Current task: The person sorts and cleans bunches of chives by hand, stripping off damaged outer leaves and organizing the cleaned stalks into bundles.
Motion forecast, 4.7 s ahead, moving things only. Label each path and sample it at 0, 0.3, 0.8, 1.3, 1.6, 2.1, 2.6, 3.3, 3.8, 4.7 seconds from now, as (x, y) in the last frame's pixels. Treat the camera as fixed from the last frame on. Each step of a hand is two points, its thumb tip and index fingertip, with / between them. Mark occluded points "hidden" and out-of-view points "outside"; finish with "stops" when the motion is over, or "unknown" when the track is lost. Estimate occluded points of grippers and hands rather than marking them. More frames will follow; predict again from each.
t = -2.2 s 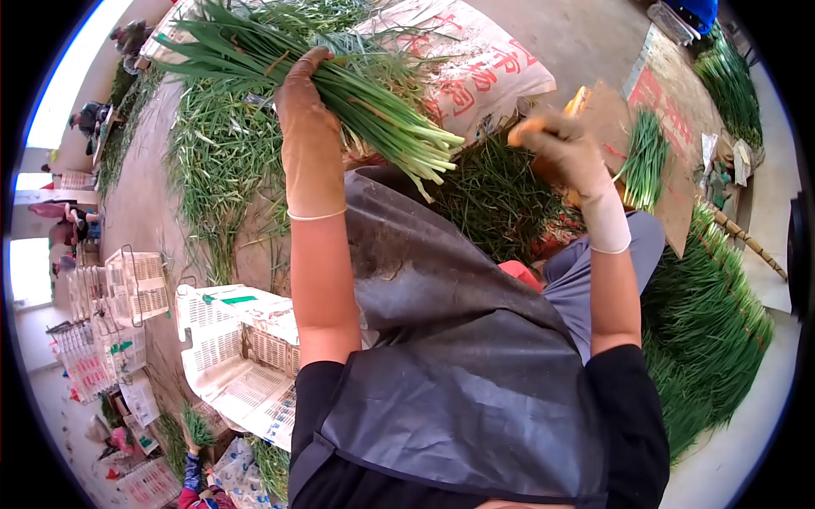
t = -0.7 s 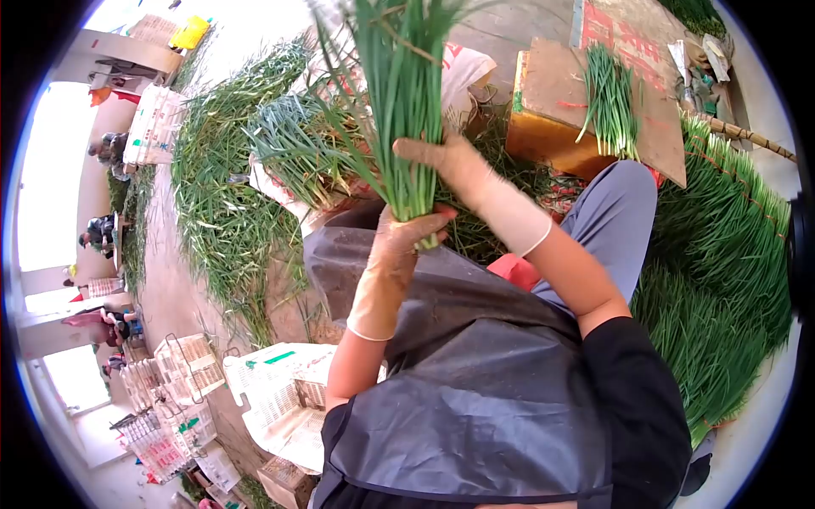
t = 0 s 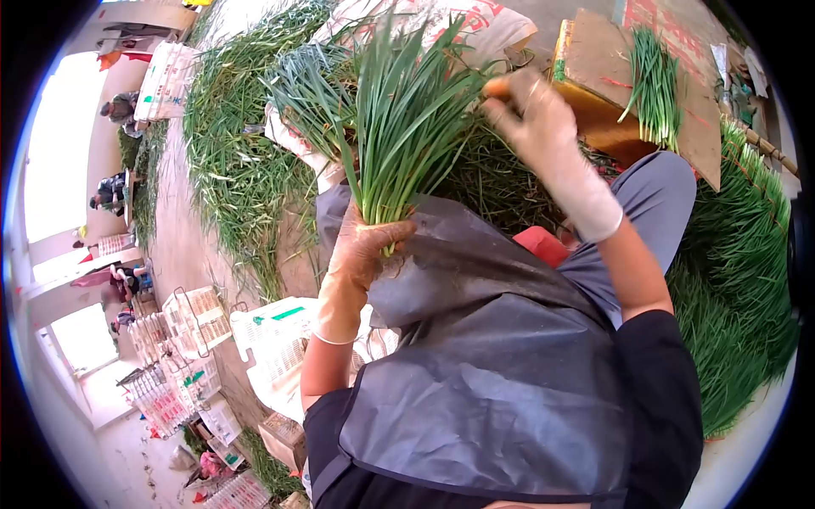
bunch of green chives: (395, 140) (396, 137) (435, 140) (412, 126) (437, 132) (379, 156) (371, 157) (353, 171) (294, 132) outside
left hand: (415, 226)/(401, 189) (405, 223)/(378, 173) (425, 224)/(409, 179) (376, 208)/(363, 157) (328, 199)/(358, 163) (275, 215)/(292, 194) (281, 218)/(296, 198) (261, 224)/(268, 223) (214, 222)/(222, 175) outside
right hand: (483, 113)/(491, 91) (460, 160)/(472, 152) (452, 190)/(456, 181) (498, 129)/(496, 111) (516, 103)/(498, 102) (471, 116)/(460, 98) (400, 141)/(398, 133) (389, 128)/(392, 113) (503, 100)/(501, 84) (587, 36)/(569, 15)

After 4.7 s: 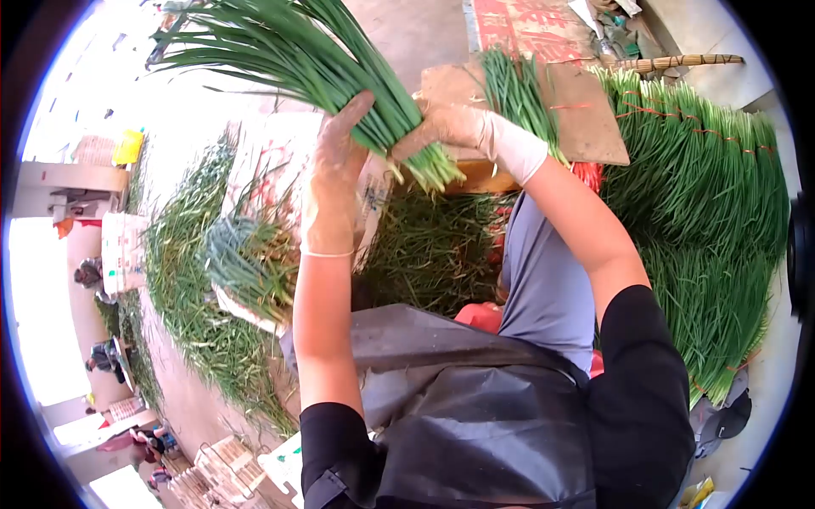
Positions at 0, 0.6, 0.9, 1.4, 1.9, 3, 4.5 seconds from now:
bunch of green chives: (344, 83) (411, 32) (338, 57) (177, 247) (216, 295) (239, 313) (237, 307)
left hand: (361, 101)/(370, 82) (432, 55)/(425, 54) (328, 34)/(356, 19) (145, 228)/(144, 217) (186, 277)/(195, 271) (198, 295)/(202, 294) (186, 305)/(191, 297)
right hand: (392, 155)/(378, 131) (426, 83)/(419, 77) (358, 92)/(354, 107) (380, 225)/(378, 196) (253, 294)/(259, 277) (251, 318)/(257, 301) (331, 294)/(330, 276)

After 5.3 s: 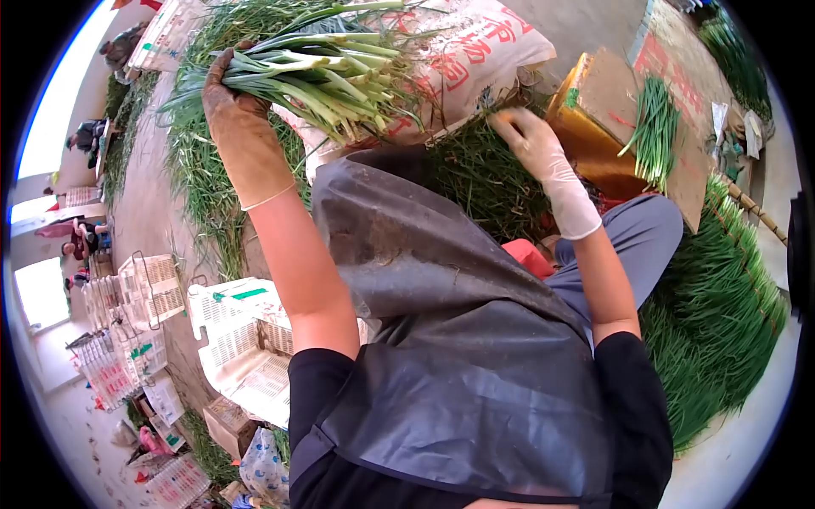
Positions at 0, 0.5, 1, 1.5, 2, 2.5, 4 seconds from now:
bunch of green chives: (290, 76) (310, 72) (285, 74) (330, 49) (489, 29) (525, 86) (393, 124)
left hand: (227, 52)/(244, 42) (245, 45)/(260, 36) (225, 43)/(231, 33) outside (531, 9)/outside (473, 175)/(470, 141) (311, 200)/(325, 160)
right hand: (499, 134)/(500, 129) (482, 140)/(473, 143) (536, 166)/(542, 159) (460, 109)/(471, 98) (452, 94)/(458, 40) (512, 117)/(485, 77) (555, 151)/(542, 150)

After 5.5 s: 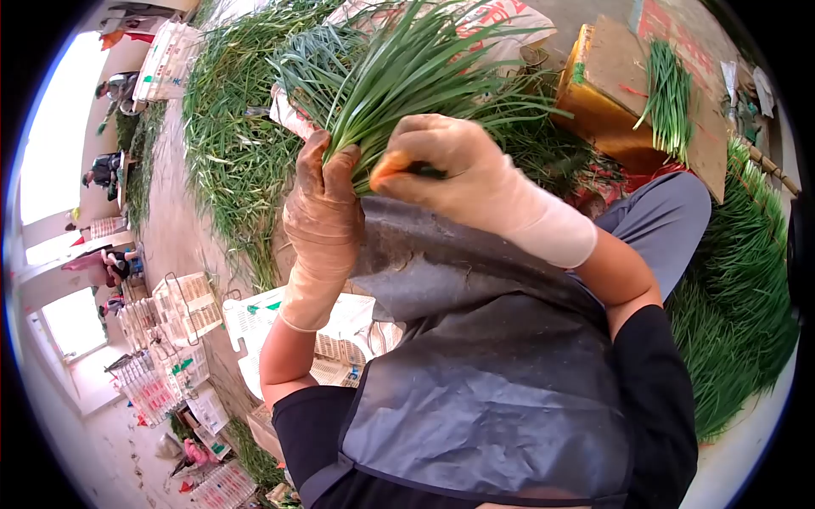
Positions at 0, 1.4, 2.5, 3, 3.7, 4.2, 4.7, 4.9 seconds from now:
bunch of green chives: (397, 89) (414, 125) (411, 109) (405, 105) (447, 163) (463, 185) (424, 152) (437, 143)
left hand: (335, 182)/(348, 148) (347, 204)/(385, 147) (349, 201)/(365, 157) (343, 202)/(357, 151) (398, 210)/(399, 179) (415, 251)/(411, 202) (414, 236)/(409, 212) (429, 234)/(414, 208)
right hand: (397, 190)/(399, 176) (441, 127)/(441, 101) (423, 194)/(422, 163) (432, 151)/(427, 139) (469, 135)/(472, 105) (479, 123)/(463, 116) (431, 123)/(448, 104) (420, 152)/(432, 141)

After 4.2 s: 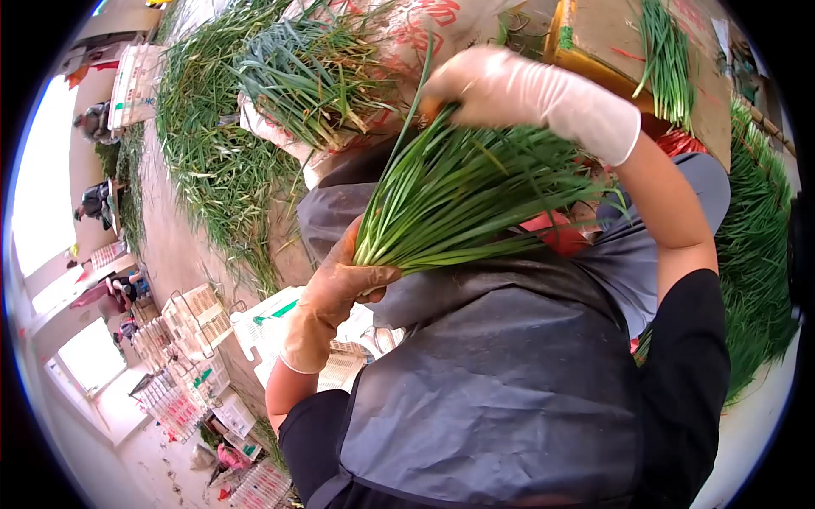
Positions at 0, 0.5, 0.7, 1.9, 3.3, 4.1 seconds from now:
bunch of green chives: (446, 191) (397, 159) (410, 147) (306, 122) (266, 197) (269, 83)
left hand: (400, 275)/(391, 214) (398, 256)/(390, 226) (413, 253)/(396, 221) (367, 259)/(345, 226) (298, 278)/(284, 261) (413, 182)/(363, 137)
right hand: (457, 116)/(437, 109) (399, 128)/(416, 101) (392, 159)/(406, 143) (332, 201)/(313, 154) (523, 35)/(504, 37) (323, 156)/(320, 117)

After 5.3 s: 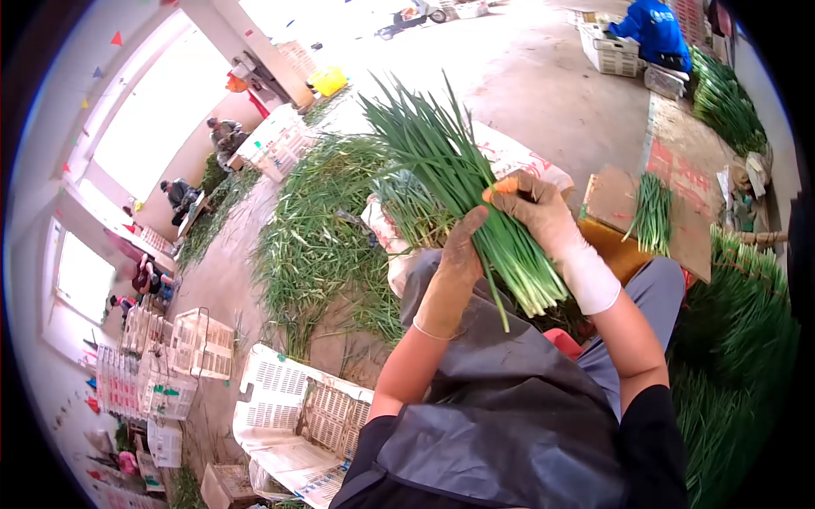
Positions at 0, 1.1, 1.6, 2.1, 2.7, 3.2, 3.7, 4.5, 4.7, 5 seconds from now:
bunch of green chives: (471, 197) (425, 176) (525, 187) (534, 207) (491, 207) (485, 222) (470, 217) (448, 217) (443, 223) (435, 220)
left hand: (480, 203)/(497, 191) (439, 167)/(442, 167) (482, 216)/(475, 205) (501, 187)/(499, 175) (519, 226)/(529, 225) (473, 212)/(509, 203) (461, 217)/(490, 201) (441, 219)/(463, 200) (443, 218)/(458, 210) (441, 219)/(453, 208)
right hand: (494, 200)/(492, 197) (521, 217)/(534, 182) (529, 233)/(522, 230) (548, 258)/(546, 253) (519, 267)/(530, 247) (517, 252)/(509, 265) (504, 226)/(504, 223) (488, 222)/(482, 218) (510, 216)/(503, 215) (530, 207)/(520, 209)

